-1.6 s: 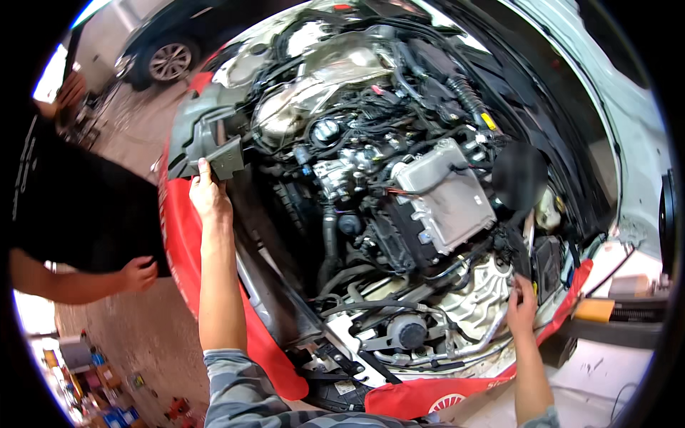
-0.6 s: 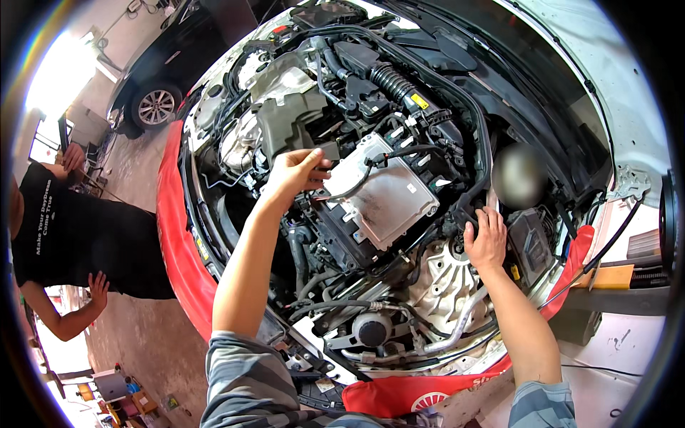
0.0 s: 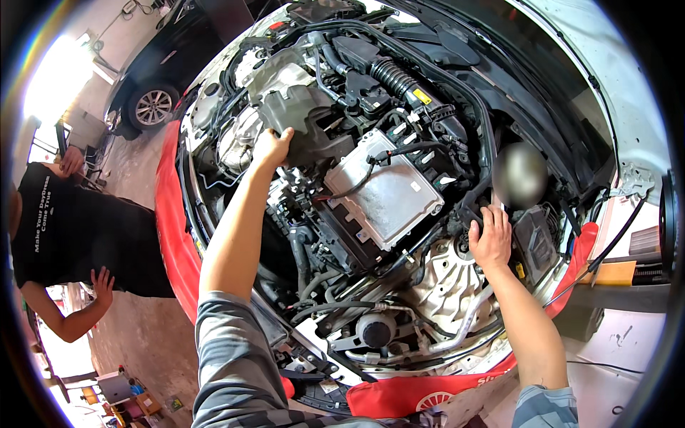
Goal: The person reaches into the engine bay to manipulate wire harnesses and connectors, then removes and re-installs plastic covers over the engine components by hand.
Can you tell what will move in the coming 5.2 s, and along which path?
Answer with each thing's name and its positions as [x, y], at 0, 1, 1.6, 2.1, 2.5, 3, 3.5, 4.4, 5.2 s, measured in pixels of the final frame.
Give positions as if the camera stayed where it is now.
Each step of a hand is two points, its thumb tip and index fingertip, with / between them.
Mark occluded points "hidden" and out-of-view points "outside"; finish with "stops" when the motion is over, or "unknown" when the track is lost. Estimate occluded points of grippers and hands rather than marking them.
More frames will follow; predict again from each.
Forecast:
black molded engine cover: [300, 120] [302, 114] [313, 108] [254, 144] outside outside outside [120, 344] [138, 327]
left hand: [297, 128]/[276, 133] [294, 136]/[287, 126] [291, 114]/[288, 116] [211, 187]/[219, 146] outside outside outside [114, 353]/[111, 343] [122, 299]/[115, 281]
right hand: [473, 223]/[484, 208] [470, 222]/[480, 208] [473, 224]/[484, 209] [469, 220]/[479, 208] [458, 228]/[470, 209] outside outside/[222, 421] [172, 357]/[178, 343] [161, 374]/[164, 363]

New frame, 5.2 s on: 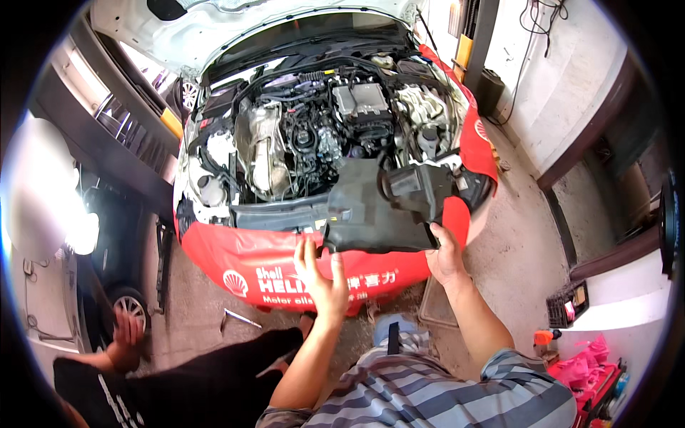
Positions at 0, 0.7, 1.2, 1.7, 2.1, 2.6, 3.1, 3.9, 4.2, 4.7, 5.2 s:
black molded engine cover: [380, 209] [306, 114] [310, 117] [331, 128] [313, 117] [308, 113] [308, 115] [312, 115] [311, 116] [312, 116] [317, 115]
left hand: [336, 255]/[315, 237] [286, 129]/[280, 133] [298, 132]/[288, 138] [300, 141]/[288, 136] [308, 115]/[308, 118] [304, 106]/[298, 113] [323, 98]/[316, 89] [318, 94]/[317, 92] [316, 92]/[314, 94] [318, 90]/[316, 92] [323, 91]/[324, 90]
right hand: [434, 226]/[421, 221] [328, 102]/[330, 113] [335, 104]/[337, 113] [324, 115]/[326, 120] [318, 86]/[316, 89] [313, 110]/[328, 103] [313, 111]/[325, 103] [319, 123]/[331, 111] [324, 122]/[332, 113] [323, 124]/[333, 114] [323, 131]/[331, 112]

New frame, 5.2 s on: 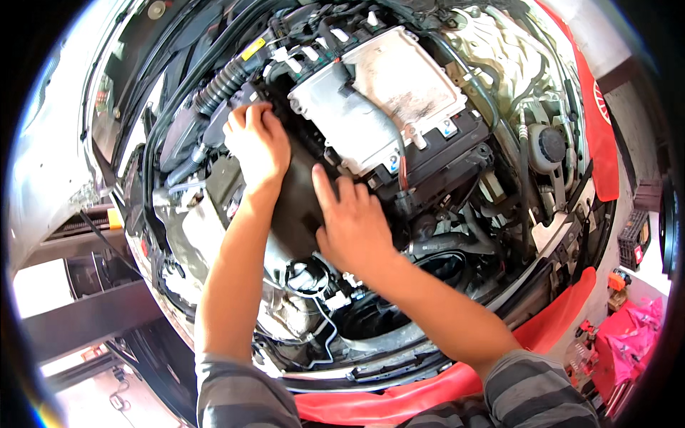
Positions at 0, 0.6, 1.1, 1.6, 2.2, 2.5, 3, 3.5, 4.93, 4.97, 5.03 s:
black molded engine cover: [293, 193] [281, 205] [292, 202] [295, 201] [290, 198] [292, 198] [293, 198] [291, 209] [314, 181] stops
left hand: [266, 113]/[266, 106] [313, 139]/[263, 139] [244, 186]/[234, 167] [241, 175]/[237, 163] [237, 193]/[242, 171] [247, 164]/[235, 167] [242, 184]/[239, 167] [289, 230]/[268, 211] [334, 211]/[291, 162] [331, 212]/[289, 164] [328, 212]/[286, 165]
right hand: [331, 226]/[322, 170] [347, 215]/[341, 158] [266, 175]/[262, 136] [269, 171]/[275, 137] [277, 164]/[268, 138] [265, 167]/[266, 138] [268, 160]/[279, 102] [290, 188]/[289, 146] [357, 194]/[308, 153] [356, 196]/[304, 155] [356, 199]/[303, 156]

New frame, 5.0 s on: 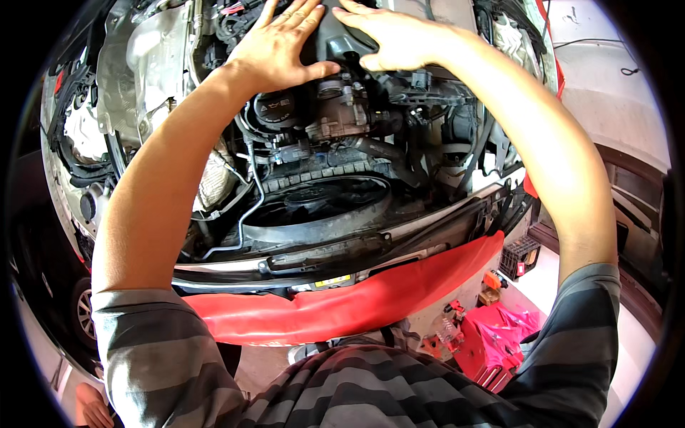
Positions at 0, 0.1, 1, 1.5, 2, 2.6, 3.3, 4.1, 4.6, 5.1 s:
black molded engine cover: [330, 28] [330, 28] [314, 34] [324, 33] [331, 43] [321, 35] [341, 21] [346, 50] [343, 52] [345, 38]
left hand: [331, 62]/[323, 2] [327, 61]/[321, 2] outside outside outside [355, 14]/[352, 11] [350, 54]/[356, 52] [373, 71]/[372, 56] [374, 53]/[373, 46] [370, 72]/[373, 41]
right hand: [365, 61]/[338, 6] [365, 63]/[336, 6] [332, 74]/[357, 21] [394, 110]/[398, 91] [377, 99]/[388, 92] [357, 101]/[371, 76] [352, 100]/[368, 85] [374, 90]/[379, 73] [381, 89]/[383, 82] [403, 76]/[399, 71]

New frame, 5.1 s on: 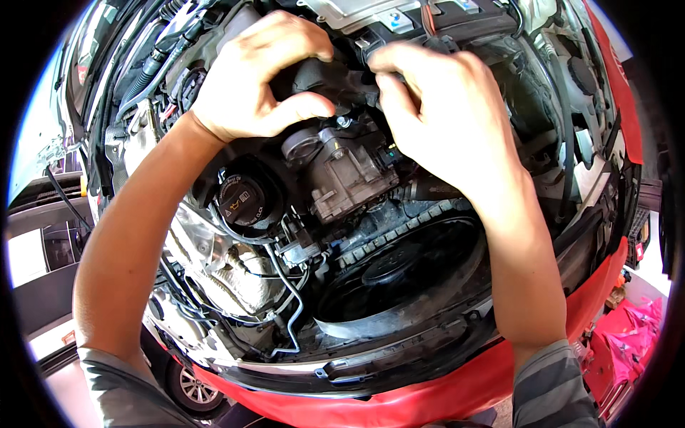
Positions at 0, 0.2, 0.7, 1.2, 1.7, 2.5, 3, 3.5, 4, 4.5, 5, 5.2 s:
black molded engine cover: [268, 75] [268, 72] [262, 77] [267, 65] [261, 61] [261, 65] [265, 78] [255, 62] [249, 81] [255, 82] [234, 93] [246, 92]
left hand: [332, 97]/[319, 54] [328, 83]/[335, 68] [338, 90]/[345, 74] [320, 106]/[318, 75] [298, 105]/[299, 91] [305, 138]/[323, 107] [311, 98]/[322, 77] [327, 96]/[305, 88] [322, 90]/[311, 59] [282, 59]/[248, 31] [260, 73]/[239, 41] [274, 63]/[262, 36]
right hand: [390, 75]/[384, 71] [403, 106]/[383, 90] [400, 129]/[399, 120] [363, 124]/[370, 102] [359, 164]/[353, 135] [384, 154]/[360, 123] [370, 124]/[363, 118] [362, 126]/[360, 116] [370, 142]/[373, 140] [350, 107]/[376, 127] [224, 4]/[242, 38] [239, 19]/[249, 33]

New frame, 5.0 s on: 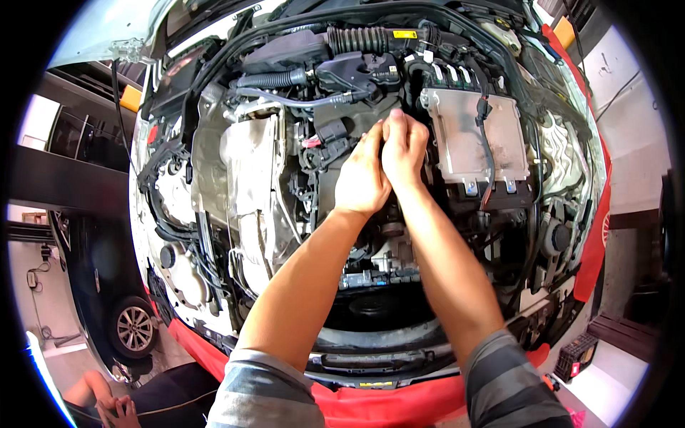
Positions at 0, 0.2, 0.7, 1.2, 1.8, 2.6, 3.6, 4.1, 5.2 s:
black wire harness with connector: [483, 134] [483, 134] [481, 108] [410, 93] [395, 102] [371, 114] [389, 107] [386, 104] [381, 104]
left hand: [381, 159]/[378, 124] [393, 160]/[394, 134] [391, 158]/[393, 135] [396, 161]/[397, 146] [399, 163]/[400, 150] [402, 177]/[404, 163] [388, 170]/[395, 160] [388, 170]/[395, 160] [381, 171]/[388, 161]
right hand: [396, 107]/[388, 133] [404, 136]/[401, 145] [452, 175]/[445, 147] [366, 119]/[375, 116] [365, 124]/[374, 118] [361, 128]/[359, 125] [401, 74]/[400, 66] [399, 73]/[408, 60] [443, 51]/[440, 44]

